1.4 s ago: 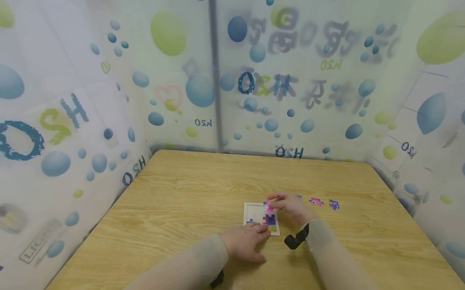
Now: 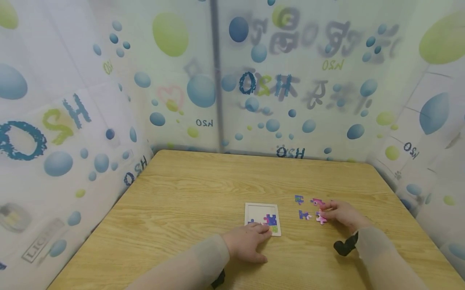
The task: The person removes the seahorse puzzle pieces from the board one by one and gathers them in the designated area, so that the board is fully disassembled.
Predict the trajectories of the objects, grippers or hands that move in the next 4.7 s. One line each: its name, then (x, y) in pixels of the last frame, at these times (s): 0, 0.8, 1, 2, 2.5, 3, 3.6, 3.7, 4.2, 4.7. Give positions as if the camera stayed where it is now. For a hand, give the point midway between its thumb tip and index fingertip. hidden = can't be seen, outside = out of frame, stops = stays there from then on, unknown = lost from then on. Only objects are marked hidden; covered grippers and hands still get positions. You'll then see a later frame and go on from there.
right hand: (316, 213) (320, 212) (309, 205) (264, 215) stops

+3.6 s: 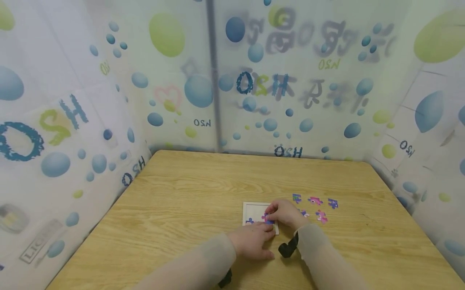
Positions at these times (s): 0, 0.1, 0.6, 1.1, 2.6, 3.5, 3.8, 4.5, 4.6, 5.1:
dark blue puzzle piece with a pink tab: (268, 219) (268, 219) (268, 219) (268, 218) (268, 218) (268, 217) (268, 217) (269, 213) (270, 212) (295, 210)
right hand: (262, 216) (263, 216) (263, 215) (263, 215) (265, 216) (265, 216) (264, 215) (265, 210) (267, 209) (290, 207)

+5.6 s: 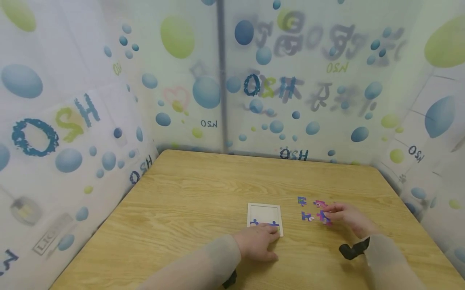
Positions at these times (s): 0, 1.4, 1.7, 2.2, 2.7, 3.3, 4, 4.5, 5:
dark blue puzzle piece with a pink tab: (325, 217) (345, 223) stops
left hand: (276, 247) (276, 246) (277, 247) (277, 246) (275, 245) (269, 246) (254, 245) stops
right hand: (320, 215) (340, 218) (329, 212) (279, 215) (270, 221) (270, 221) (270, 221) (264, 220) (250, 222)

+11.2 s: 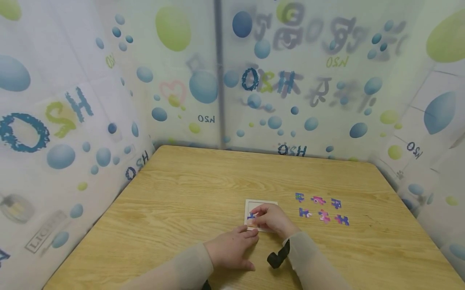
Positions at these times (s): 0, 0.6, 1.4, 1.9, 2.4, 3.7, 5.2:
blue and peach corner puzzle piece: (251, 220) (255, 216) (269, 213) (296, 217) (308, 227) hidden (310, 229)
right hand: (247, 218) (250, 213) (265, 208) (290, 214) (303, 224) (278, 216) (256, 225)

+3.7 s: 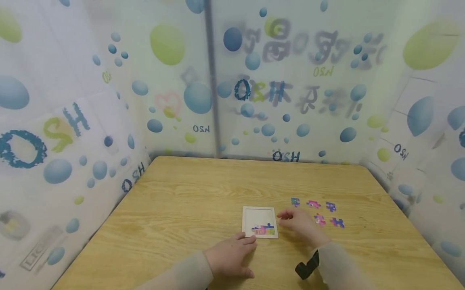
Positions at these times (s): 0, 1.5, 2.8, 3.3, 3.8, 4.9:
right hand: (274, 221) (253, 230) stops

